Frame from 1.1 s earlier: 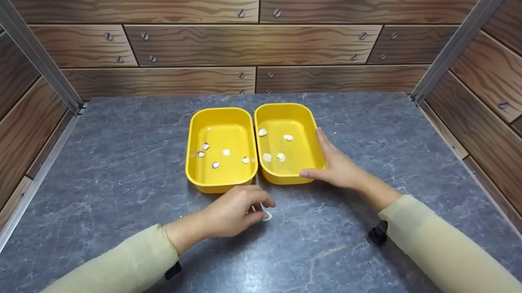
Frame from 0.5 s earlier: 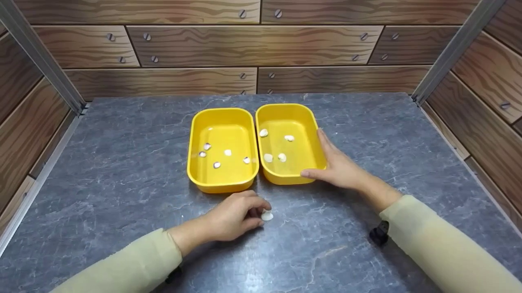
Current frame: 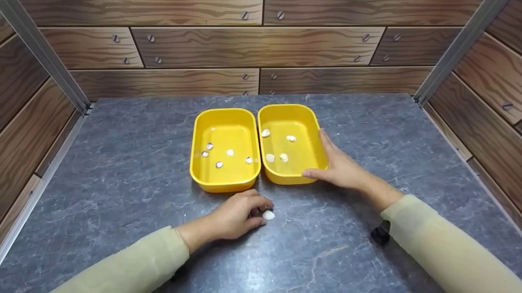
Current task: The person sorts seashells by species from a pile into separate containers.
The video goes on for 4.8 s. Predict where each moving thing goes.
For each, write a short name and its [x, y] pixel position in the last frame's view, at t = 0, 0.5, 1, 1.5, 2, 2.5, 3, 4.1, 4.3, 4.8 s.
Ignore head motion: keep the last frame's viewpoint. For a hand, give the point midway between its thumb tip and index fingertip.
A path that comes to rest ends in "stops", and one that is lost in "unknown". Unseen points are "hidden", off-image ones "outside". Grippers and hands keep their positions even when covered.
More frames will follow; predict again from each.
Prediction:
small white seashell: [268, 215] [268, 215] [268, 216] [269, 217] [268, 215] [269, 211] [270, 203] [271, 155] [270, 148] [276, 143]
left hand: [276, 216] [276, 216] [275, 219] [275, 220] [274, 219] [275, 215] [280, 204] [282, 160] [280, 154] [286, 151]

